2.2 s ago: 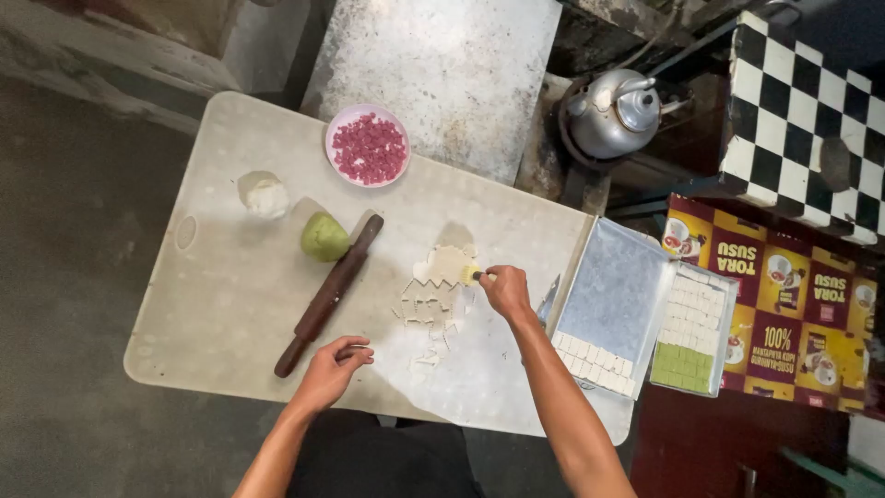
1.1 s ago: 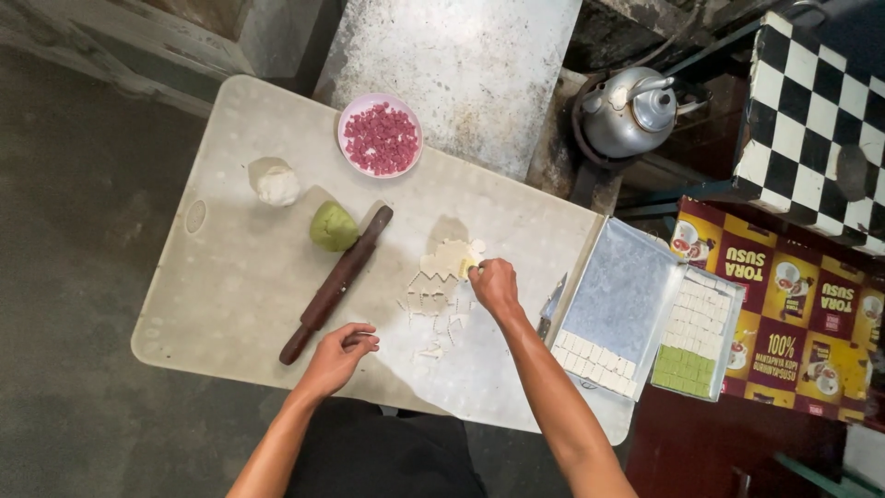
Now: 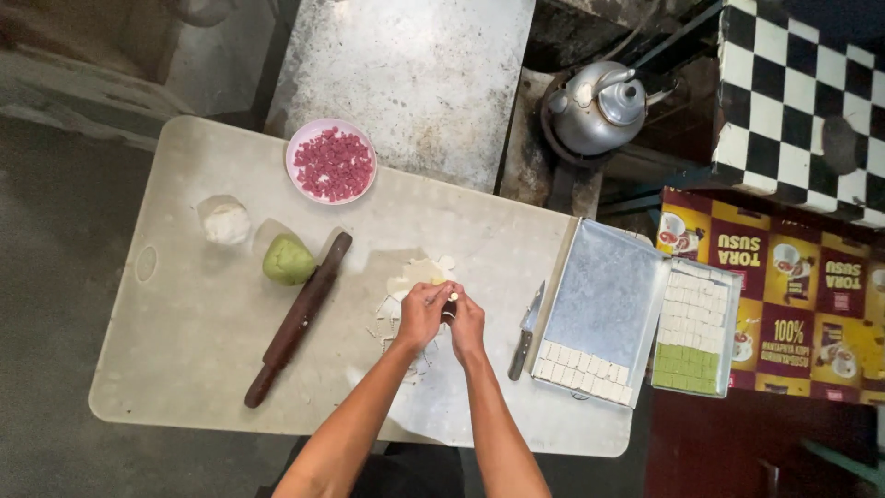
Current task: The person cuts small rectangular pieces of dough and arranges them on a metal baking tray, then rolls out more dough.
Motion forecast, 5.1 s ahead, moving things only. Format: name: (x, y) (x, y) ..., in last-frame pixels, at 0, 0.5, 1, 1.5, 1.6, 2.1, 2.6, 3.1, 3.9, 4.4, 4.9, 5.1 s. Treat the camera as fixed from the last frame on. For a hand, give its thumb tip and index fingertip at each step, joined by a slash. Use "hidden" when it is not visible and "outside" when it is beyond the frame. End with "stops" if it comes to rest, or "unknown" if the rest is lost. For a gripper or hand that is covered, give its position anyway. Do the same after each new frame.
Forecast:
yellow plunger dough cutter with dark handle: (448, 295) (446, 292) (442, 285) (437, 293) (441, 290) (441, 296) (455, 369) (445, 400) (464, 396) (465, 397) (472, 401) (474, 403)
small rectangular white dough piece: hidden hidden hidden hidden hidden hidden hidden (417, 367) (376, 352) (419, 377) (502, 412) (534, 423)
left hand: (450, 288)/(452, 283) (448, 288)/(450, 283) (449, 288)/(450, 281) (420, 287)/(426, 281) (403, 300)/(408, 295) (366, 348)/(374, 346) (414, 369)/(405, 333) (412, 383)/(421, 362) (375, 363)/(377, 347) (420, 385)/(423, 372) (508, 427)/(505, 395) (547, 440)/(539, 405)
right hand: (460, 286)/(443, 286) (459, 286)/(444, 283) (465, 273)/(437, 284) (465, 269)/(450, 294) (461, 272)/(448, 294) (457, 290)/(447, 310) (520, 375)/(482, 405) (518, 403)/(480, 437) (493, 378)/(474, 398) (502, 381)/(479, 371) (521, 423)/(514, 400) (544, 428)/(535, 419)

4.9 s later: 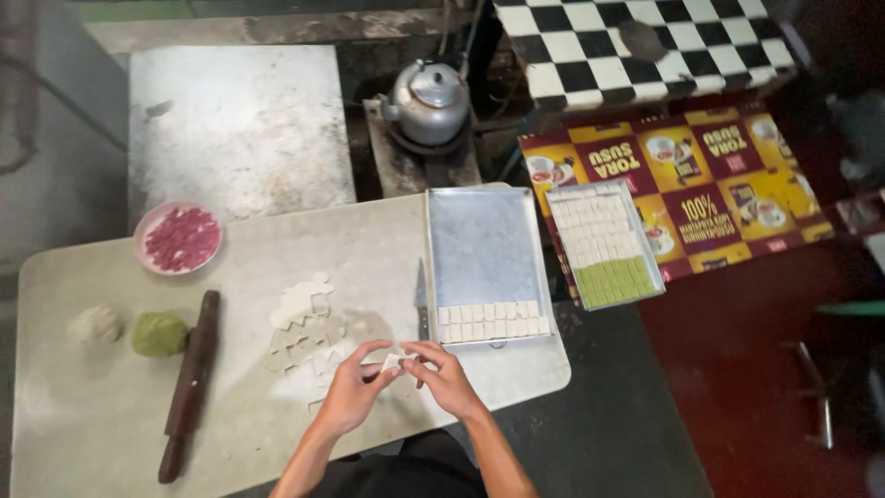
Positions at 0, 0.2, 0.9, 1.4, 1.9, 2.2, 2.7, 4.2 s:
yellow plunger dough cutter with dark handle: (391, 375) (391, 375) (391, 371) (391, 371) (391, 371) (381, 376) (383, 365) (301, 287)
small rectangular white dough piece: (391, 362) (430, 360) (454, 290) (451, 295) (452, 289) stops
left hand: (396, 372)/(391, 347) (437, 367)/(427, 342) (393, 385)/(392, 375) (380, 390)/(382, 383) (370, 394)/(370, 386) (354, 396)/(355, 388) (289, 412)/(296, 403) (202, 386)/(219, 380)
right hand: (408, 363)/(400, 348) (439, 360)/(433, 358) (454, 290)/(455, 286) (452, 293)/(453, 284) (445, 283)/(443, 279) (372, 410)/(372, 378) (385, 363)/(390, 359) (304, 287)/(309, 281)

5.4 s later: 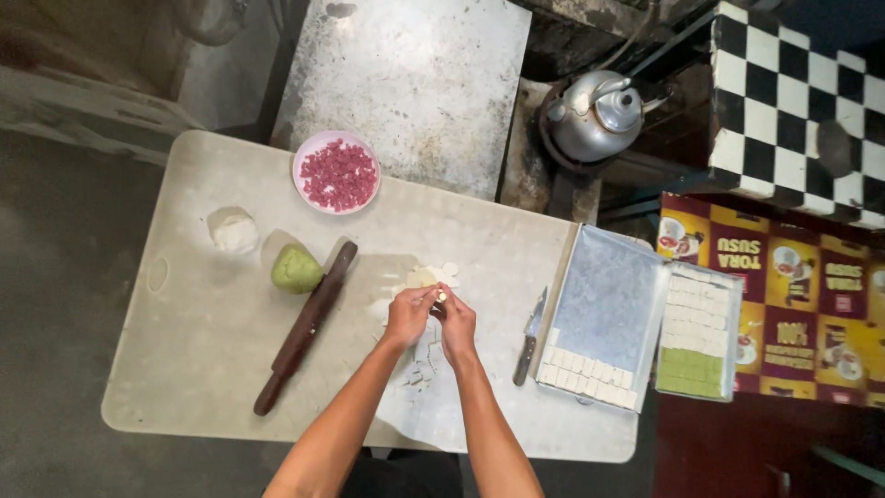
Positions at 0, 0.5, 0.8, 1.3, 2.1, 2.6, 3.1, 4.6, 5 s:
yellow plunger dough cutter with dark handle: (437, 292) (438, 297) (435, 289) (432, 295) (453, 355) (466, 407) (491, 422) hidden hidden
small rectangular white dough piece: hidden hidden hidden hidden hidden (434, 385) (412, 394) (589, 403) (560, 354)
left hand: (436, 294)/(438, 287) (437, 297)/(437, 292) (438, 297)/(441, 290) (391, 329)/(397, 313) (411, 355)/(404, 333) (430, 396)/(432, 374) (409, 382)/(418, 385) (576, 461)/(557, 421) (546, 442)/(533, 422)
right hand: (447, 293)/(437, 285) (451, 291)/(437, 285) (456, 261)/(426, 283) (455, 269)/(433, 297) (529, 349)/(492, 381) (553, 399)/(516, 435) (532, 401)/(508, 423) (572, 399)/(572, 383) (555, 348)/(553, 339)

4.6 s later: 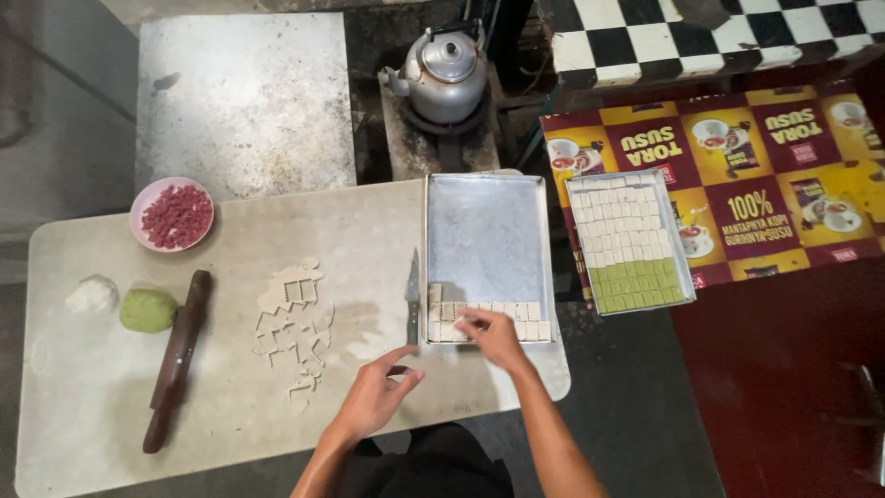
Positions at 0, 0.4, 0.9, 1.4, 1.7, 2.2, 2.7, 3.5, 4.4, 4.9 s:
yellow plunger dough cutter with dark handle: hidden hidden (373, 355) (373, 355) (373, 355) (373, 355) (366, 357) (336, 304) (287, 272) (289, 274)
small rectangular white dough piece: (460, 322) (456, 292) (453, 288) (448, 288) (447, 288) (442, 283) (463, 279) stops
left hand: (422, 374)/(413, 346) (395, 367)/(393, 355) (388, 366)/(386, 354) (392, 366)/(389, 357) (389, 368)/(387, 359) (378, 371)/(377, 360) (324, 382)/(326, 373) (242, 384)/(255, 376) (208, 379)/(222, 371) (270, 290)/(278, 278)
right hand: (457, 327)/(459, 313) (460, 291)/(459, 284) (457, 284)/(452, 275) (449, 286)/(453, 278) (450, 287)/(450, 277) (447, 286)/(447, 275) (354, 354)/(368, 333) (347, 301)/(355, 294) (300, 274)/(309, 266) (325, 261)/(327, 260)

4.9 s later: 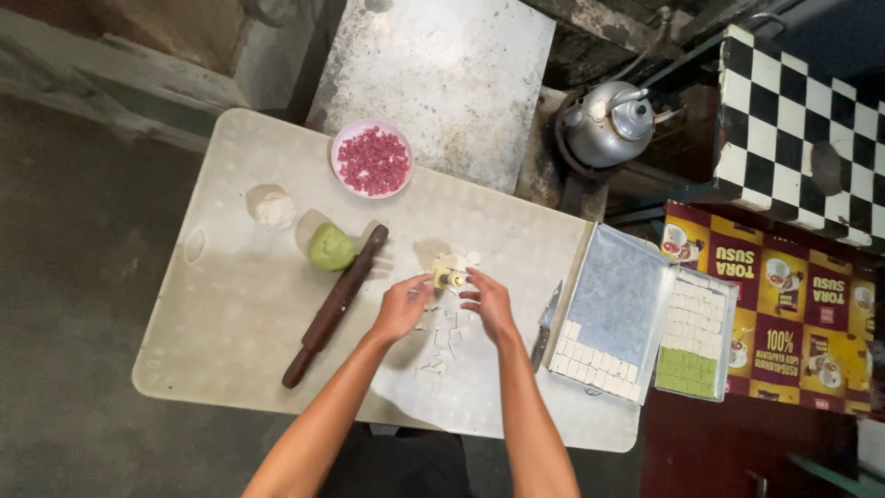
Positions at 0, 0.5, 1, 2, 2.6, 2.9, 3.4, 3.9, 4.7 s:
yellow plunger dough cutter with dark handle: (449, 278) (461, 282) (459, 281) (451, 282) (474, 358) (489, 386) (512, 397) (508, 405) hidden
small rectangular white dough piece: hidden hidden hidden hidden hidden (460, 359) (456, 357) (490, 394) (588, 402)
left hand: (430, 288)/(432, 275) (456, 280)/(456, 274) (454, 280)/(454, 275) (409, 347)/(405, 342) (438, 352)/(428, 325) (462, 374)/(463, 352) (452, 353)/(463, 352) (494, 398)/(494, 388) (593, 432)/(574, 391)
right hand: (477, 275)/(467, 269) (465, 283)/(460, 276) (478, 275)/(455, 270) (472, 263)/(458, 281) (541, 353)/(511, 379) (565, 384)/(532, 411) (576, 391)/(545, 413) (531, 376)/(506, 394) (591, 401)/(581, 394)

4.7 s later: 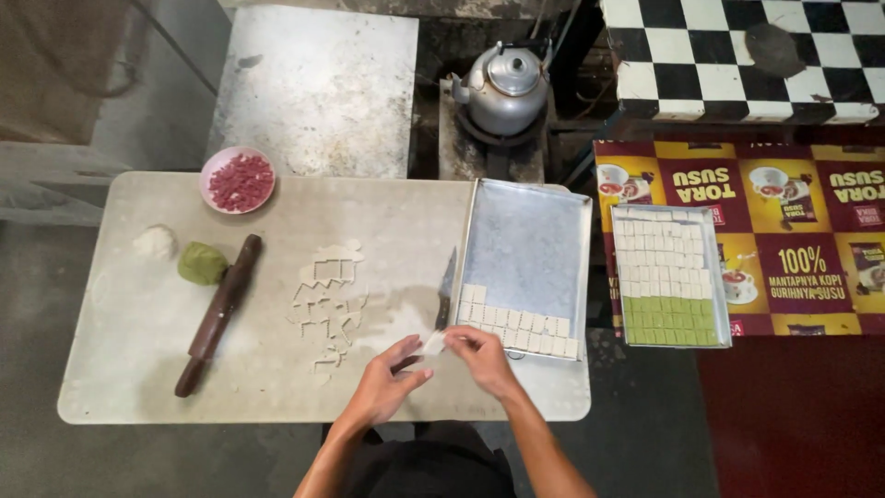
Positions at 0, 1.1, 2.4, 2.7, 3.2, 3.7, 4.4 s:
yellow plunger dough cutter with dark handle: hidden (392, 346) (381, 349) (384, 352) (302, 251) (300, 254) (313, 252)
small rectangular white dough piece: (433, 343) (496, 280) stops
left hand: (429, 370)/(418, 335) (359, 367)/(360, 357) (311, 363)/(317, 357) (269, 353)/(279, 349) (204, 348)/(217, 347) (206, 336)/(218, 333) (321, 255)/(327, 253)
right hand: (445, 344)/(441, 341) (496, 276)/(499, 269) (373, 357)/(389, 340) (403, 355)/(405, 350) (322, 252)/(335, 250) (318, 257)/(333, 260) (340, 255)/(341, 253)

